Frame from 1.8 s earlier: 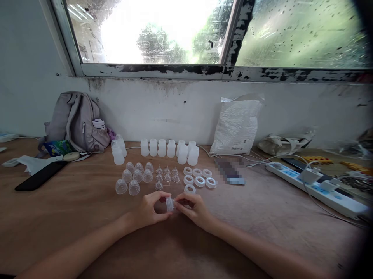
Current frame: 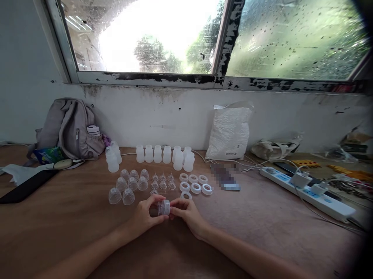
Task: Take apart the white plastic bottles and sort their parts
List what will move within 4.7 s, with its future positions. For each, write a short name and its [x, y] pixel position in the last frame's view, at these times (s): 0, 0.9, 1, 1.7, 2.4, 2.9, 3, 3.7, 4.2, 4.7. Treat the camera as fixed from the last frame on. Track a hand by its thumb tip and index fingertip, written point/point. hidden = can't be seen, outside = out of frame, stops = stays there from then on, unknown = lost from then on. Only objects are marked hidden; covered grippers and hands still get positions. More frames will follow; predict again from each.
white screw ring: [167, 207] [184, 198] [194, 196] [200, 200] stops
clear silicone nipple: [161, 208] [161, 214] [163, 213] [165, 198] [163, 195] stops
white plastic bottle: [113, 164] [113, 164] [113, 164] [113, 164] [113, 164] [113, 164] [113, 164] [113, 164] [116, 156] [167, 185]
clear dome cap: [110, 151] [110, 151] [110, 151] [110, 151] [110, 151] [110, 151] [110, 151] [109, 151] [120, 146] [182, 175]
white screw ring: [111, 157] [111, 157] [111, 157] [111, 157] [111, 157] [111, 157] [111, 157] [111, 157] [119, 150] [175, 180]
left hand: [166, 217]/[166, 202] [166, 219]/[167, 212] [166, 219]/[166, 211] [164, 201]/[164, 196] [164, 195]/[163, 191] [164, 195]/[164, 188] [165, 194]/[165, 187] [115, 157]/[102, 151] [124, 154]/[117, 148] [177, 191]/[175, 175]
right hand: [170, 209]/[169, 207] [189, 205]/[184, 189] [195, 203]/[189, 190] [201, 204]/[196, 193] [201, 204]/[196, 194] [201, 204]/[196, 194] [201, 204]/[196, 194] [202, 200]/[198, 192] [199, 191]/[194, 183] [172, 171]/[175, 173]

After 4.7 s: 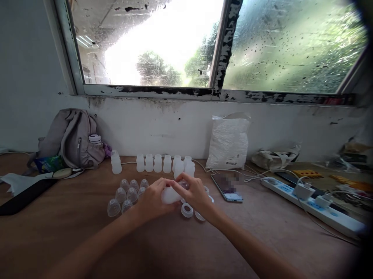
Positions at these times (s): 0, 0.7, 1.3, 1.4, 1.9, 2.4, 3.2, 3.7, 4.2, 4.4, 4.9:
white plastic bottle: [168, 196] [158, 221] [161, 198] [161, 198] [147, 211] [146, 199] [139, 172] [134, 169] [140, 177] [150, 176] [161, 188]
clear dome cap: [183, 187] [180, 194] [180, 188] [180, 188] [180, 194] [185, 180] [163, 194] [140, 207] stops
white screw ring: [176, 191] [172, 205] [172, 192] [172, 192] [164, 200] [162, 183] [143, 157] [137, 153] [147, 162] [159, 171] [169, 182]
clear silicone nipple: hidden hidden hidden hidden [173, 197] [170, 178] [144, 150] [138, 145] [150, 155] [163, 166] [174, 178]
left hand: [178, 203]/[176, 186] [168, 223]/[176, 218] [168, 202]/[165, 193] [168, 204]/[165, 195] [160, 214]/[166, 214] [158, 200]/[164, 190] [145, 164]/[144, 156] [140, 161]/[139, 153] [149, 169]/[149, 164] [160, 181]/[159, 169] [172, 197]/[168, 193]
right hand: [172, 182]/[176, 184] [171, 195]/[174, 195] [172, 192]/[172, 187] [172, 195]/[172, 188] [173, 212]/[168, 195] [181, 193]/[177, 175] [164, 202]/[163, 187] [140, 207]/[139, 201] [156, 178]/[155, 183] [166, 170]/[165, 174] [164, 175]/[174, 182]

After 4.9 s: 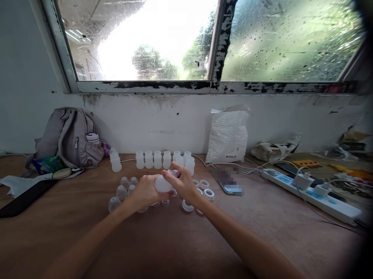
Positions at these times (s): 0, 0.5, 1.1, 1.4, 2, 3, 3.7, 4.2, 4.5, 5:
white plastic bottle: [160, 184] [151, 192] [157, 197] [158, 197] [161, 181] [168, 164] stops
white screw ring: [168, 178] [162, 168] [168, 172] [170, 172] [190, 152] [190, 154] [166, 165] [168, 169] [168, 173] [167, 170]
clear silicone nipple: [174, 174] [166, 159] [172, 166] [174, 167] [193, 149] [192, 152] [171, 165] [172, 170] [172, 173] [170, 170]
left hand: [172, 193]/[168, 189] [159, 181]/[164, 190] [169, 187]/[170, 190] [170, 188]/[170, 192] [171, 177]/[171, 169] [172, 168]/[168, 157] [171, 171]/[170, 160] [174, 178]/[170, 163] [174, 180]/[173, 167] [174, 178]/[171, 164]
right hand: [163, 171]/[173, 178] [174, 170]/[170, 155] [173, 173]/[167, 161] [172, 177]/[166, 168] [191, 157]/[186, 147] [189, 159]/[188, 148] [175, 166]/[172, 162] [173, 170]/[172, 170] [173, 173]/[173, 174] [173, 171]/[174, 169]

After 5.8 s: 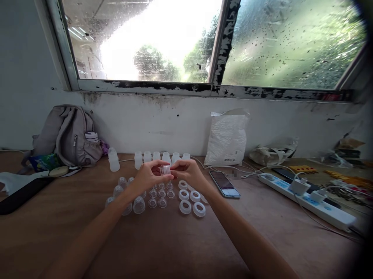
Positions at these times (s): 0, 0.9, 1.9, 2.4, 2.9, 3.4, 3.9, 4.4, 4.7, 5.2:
white screw ring: [167, 170] [175, 167] [209, 211] stops
clear silicone nipple: [162, 170] [165, 172] [161, 179] [157, 184] [160, 182] [163, 181] [167, 183] [169, 194] [170, 199] [170, 200]
left hand: [173, 178]/[170, 165] [169, 179]/[170, 170] [164, 181]/[165, 181] [155, 187]/[155, 188] [163, 181]/[163, 179] [166, 180]/[164, 181] [168, 183]/[167, 183] [162, 204]/[162, 197] [161, 204]/[162, 199] [161, 199]/[161, 199]
right hand: [169, 172]/[170, 172] [176, 173]/[173, 160] [194, 200]/[193, 194] [169, 197]/[165, 191] [173, 182]/[172, 182] [176, 184]/[174, 184] [171, 185]/[169, 183] [173, 198]/[170, 196] [175, 199]/[171, 200] [173, 199]/[171, 200]

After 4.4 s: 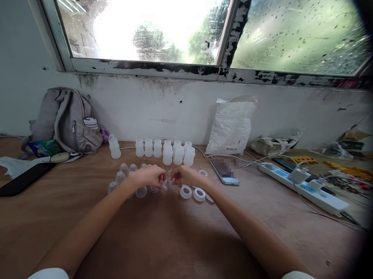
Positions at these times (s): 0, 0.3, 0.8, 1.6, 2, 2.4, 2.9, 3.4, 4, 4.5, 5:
clear silicone nipple: [171, 180] [172, 185] [172, 186] stops
white plastic bottle: [115, 150] [115, 150] [115, 150] [115, 150] [115, 150] [118, 147] [166, 167] [155, 181] [155, 219] stops
clear cap with ring and nipple: [113, 140] [113, 140] [113, 140] [113, 140] [113, 140] [116, 137] [181, 162] [178, 168] [176, 203] stops
left hand: [164, 189]/[164, 182] [163, 189]/[164, 184] [163, 185]/[163, 184] [163, 180]/[164, 179] [140, 143]/[139, 139] [123, 141]/[118, 140] [174, 173]/[172, 164] [175, 180]/[176, 179] [174, 216]/[174, 210] [178, 220]/[173, 216] [169, 209]/[174, 210]
right hand: [174, 184]/[172, 182] [176, 185]/[172, 186] [175, 185]/[172, 186] [175, 186]/[172, 187] [172, 177]/[171, 177] [173, 171]/[172, 172] [173, 157]/[176, 162] [172, 163]/[173, 166] [173, 192]/[176, 202] [175, 195]/[181, 205] [175, 195]/[180, 203]

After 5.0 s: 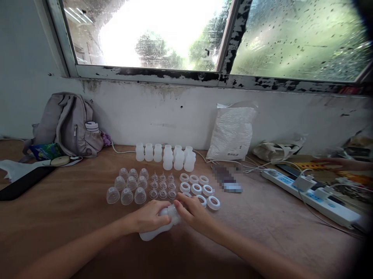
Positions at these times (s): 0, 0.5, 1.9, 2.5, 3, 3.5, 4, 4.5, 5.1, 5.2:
white plastic bottle: [154, 228] [159, 222] [155, 223] [155, 213] [152, 156] [157, 160] stops
clear cap with ring and nipple: [176, 212] [179, 214] [177, 201] [186, 188] [197, 173] [199, 174] [197, 175] [194, 178] [190, 182] [190, 182]
white plastic bottle: [140, 153] [140, 153] [140, 153] [140, 153] [140, 153] [140, 153] [140, 153] [138, 154] [147, 158] [148, 159]
left hand: [168, 217]/[174, 218] [169, 220]/[177, 218] [173, 225]/[171, 210] [172, 216]/[172, 203] [158, 154]/[154, 148] [161, 162]/[157, 154] [154, 161]/[154, 146] [139, 150]/[138, 150] [148, 156]/[147, 155] [149, 156]/[147, 154]
right hand: [175, 202]/[180, 211] [172, 212]/[174, 216] [177, 202]/[171, 195] [181, 192]/[179, 180] [194, 174]/[191, 168] [193, 175]/[191, 169] [192, 175]/[190, 170] [190, 178]/[188, 173] [185, 182]/[184, 176] [185, 182]/[184, 176]

